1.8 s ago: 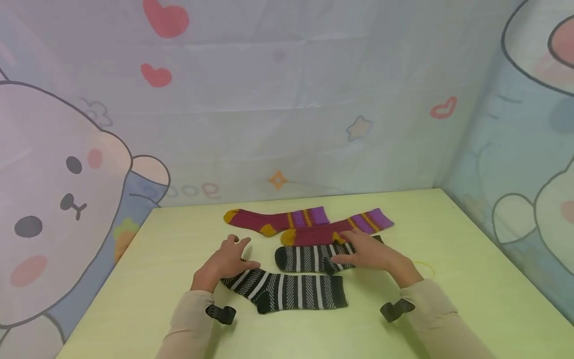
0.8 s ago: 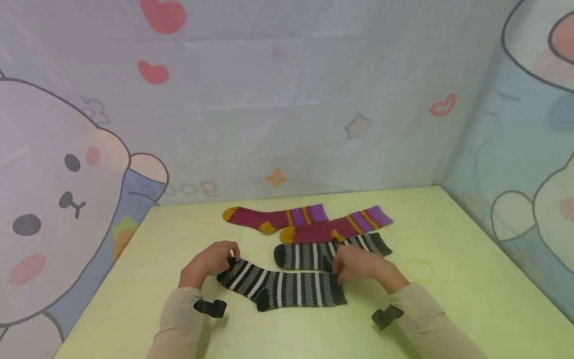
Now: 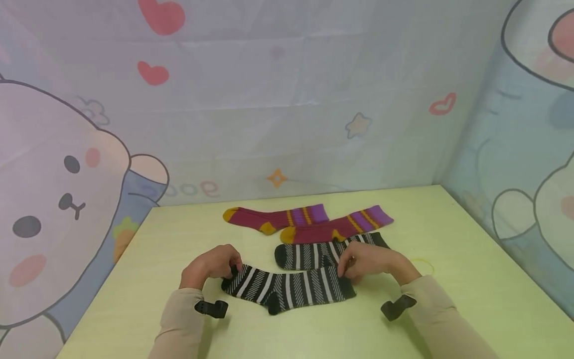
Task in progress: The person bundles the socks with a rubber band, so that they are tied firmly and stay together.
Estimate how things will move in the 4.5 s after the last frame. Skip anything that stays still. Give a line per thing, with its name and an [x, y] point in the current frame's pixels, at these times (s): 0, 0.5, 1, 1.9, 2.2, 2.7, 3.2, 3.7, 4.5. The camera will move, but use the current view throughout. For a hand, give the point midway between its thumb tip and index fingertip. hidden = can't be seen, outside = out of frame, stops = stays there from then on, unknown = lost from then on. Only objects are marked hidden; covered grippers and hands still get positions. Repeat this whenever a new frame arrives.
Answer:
black and white striped sock: [287, 289] [299, 289] [310, 289] [321, 293] stops
left hand: [236, 268] [245, 271] [252, 273] [262, 280] [261, 279] [267, 260] [282, 237] [288, 242] [289, 245]
right hand: [339, 271] [351, 273] [367, 273] [370, 276] [369, 272] [364, 245] [361, 232] stops

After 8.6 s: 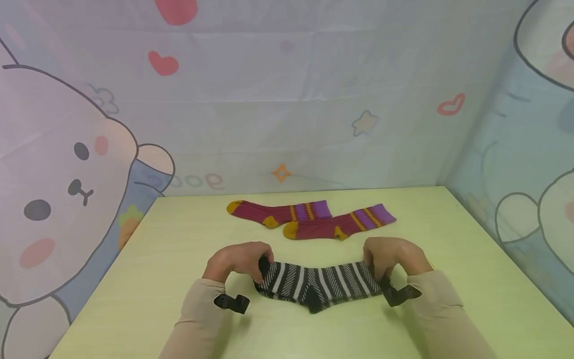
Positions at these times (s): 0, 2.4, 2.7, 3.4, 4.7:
black and white striped sock: [321, 284] [315, 273] stops
left hand: [265, 268] [259, 256] [258, 257] [262, 259] [289, 226]

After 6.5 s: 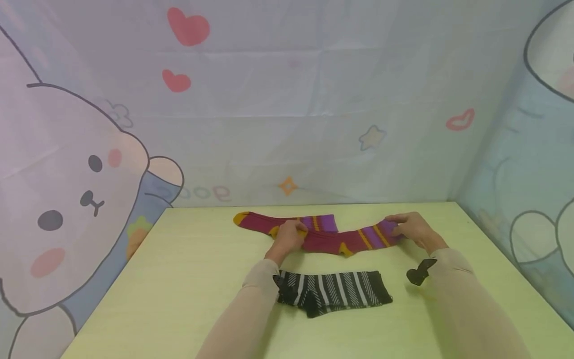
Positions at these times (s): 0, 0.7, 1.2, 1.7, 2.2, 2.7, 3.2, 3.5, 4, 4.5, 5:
maroon sock with purple cuff: [345, 241] [340, 245] [334, 253] [330, 274] [323, 290] [318, 286] stops
left hand: [302, 232] [298, 230] [287, 235] [278, 245] [270, 259] [267, 261] [264, 264] [260, 264] [258, 266] [258, 270] [258, 272]
right hand: [381, 223] [377, 221] [375, 227] [375, 242] [366, 255] [364, 265] [366, 272] [365, 275] [365, 280] stops

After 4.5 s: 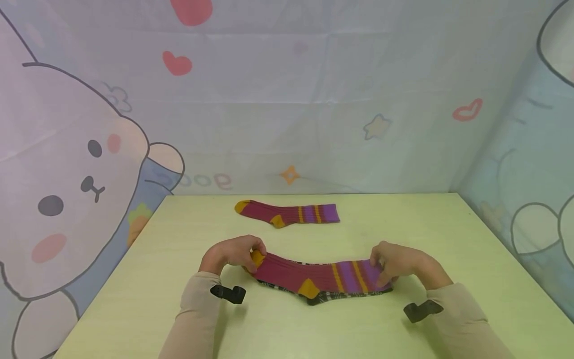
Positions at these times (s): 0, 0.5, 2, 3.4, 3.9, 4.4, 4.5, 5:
left hand: [260, 259] [260, 261] [258, 265] [251, 208] [247, 201] stops
right hand: [368, 270] [368, 271] [363, 264] [329, 218] [329, 208] [327, 211] stops

